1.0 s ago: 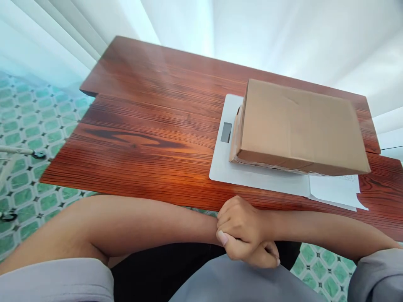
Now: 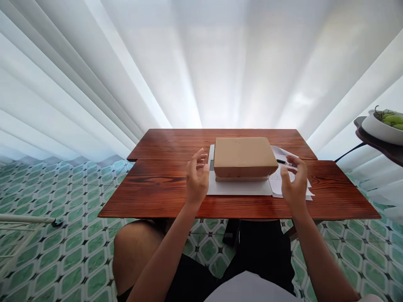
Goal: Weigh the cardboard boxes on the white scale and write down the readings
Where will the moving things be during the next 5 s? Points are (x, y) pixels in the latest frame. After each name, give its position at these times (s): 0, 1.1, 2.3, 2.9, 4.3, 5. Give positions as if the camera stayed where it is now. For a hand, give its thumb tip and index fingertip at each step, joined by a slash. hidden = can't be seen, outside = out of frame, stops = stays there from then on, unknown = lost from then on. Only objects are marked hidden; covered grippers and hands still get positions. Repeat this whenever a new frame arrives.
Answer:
brown cardboard box: (244, 158) (245, 158) (185, 149) (176, 156) (179, 158) (175, 158)
left hand: (206, 164)/(203, 151) (219, 166)/(218, 155) (149, 160)/(149, 152) (141, 163)/(141, 158) (147, 166)/(147, 160) (182, 176)/(172, 161)
right hand: (284, 167)/(287, 157) (272, 163)/(273, 158) (206, 151)/(210, 147) (195, 157)/(199, 152) (204, 156)/(201, 155) (217, 166)/(212, 167)

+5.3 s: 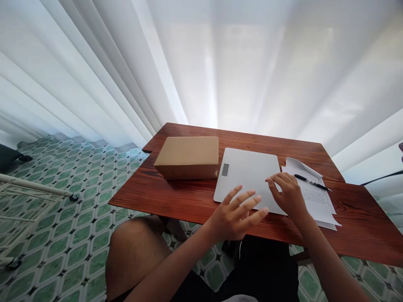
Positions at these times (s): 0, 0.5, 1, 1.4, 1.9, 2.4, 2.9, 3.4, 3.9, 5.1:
black pen: (312, 183) (312, 183) (309, 182) (320, 175) (343, 207) (338, 203) stops
left hand: (250, 216)/(265, 212) (313, 255)/(314, 248) (324, 245)/(331, 233) (322, 243)/(326, 234) (322, 244)/(325, 233) (322, 244)/(324, 235) (322, 244)/(322, 234) stops
right hand: (269, 180)/(268, 185) (322, 186)/(319, 179) (318, 186)/(320, 186) (326, 185)/(328, 185) (315, 193)/(316, 200) (309, 192)/(316, 202) stops

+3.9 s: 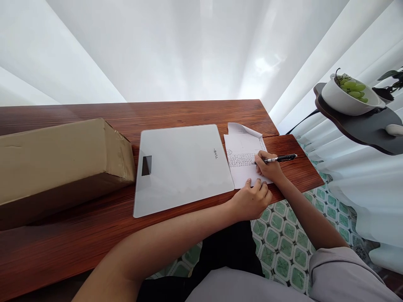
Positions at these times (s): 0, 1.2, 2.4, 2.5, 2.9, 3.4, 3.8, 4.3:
black pen: (276, 159) (274, 160) (258, 151) (257, 150) (255, 145) stops
left hand: (264, 202)/(264, 193) (264, 203)/(264, 194) (265, 202)/(267, 191) (264, 202)/(266, 191) (266, 201)/(266, 192) (270, 203)/(270, 197) (223, 218)/(232, 200) outside
right hand: (252, 156)/(259, 164) (252, 156)/(259, 165) (266, 152)/(265, 145) (266, 151)/(265, 145) (265, 149)/(264, 144) (271, 144)/(269, 145) (276, 142)/(274, 150) (246, 142)/(236, 140)

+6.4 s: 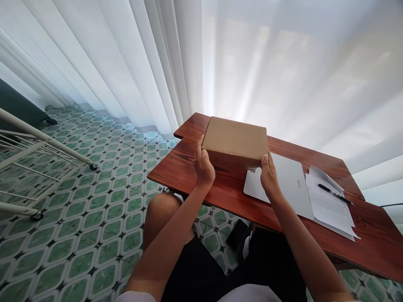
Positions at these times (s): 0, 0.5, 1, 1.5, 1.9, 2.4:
brown cardboard box: (235, 143) (279, 149) (307, 164) (305, 172) (302, 172) (317, 173)
left hand: (203, 149)/(204, 136) (243, 148)/(247, 140) (274, 155)/(272, 151) (269, 159)/(270, 160) (264, 160)/(267, 160) (278, 193)/(279, 197)
right hand: (266, 154)/(263, 143) (316, 163)/(301, 152) (344, 179)/(324, 169) (340, 186)/(318, 178) (336, 187)/(320, 176) (361, 214)/(342, 203)

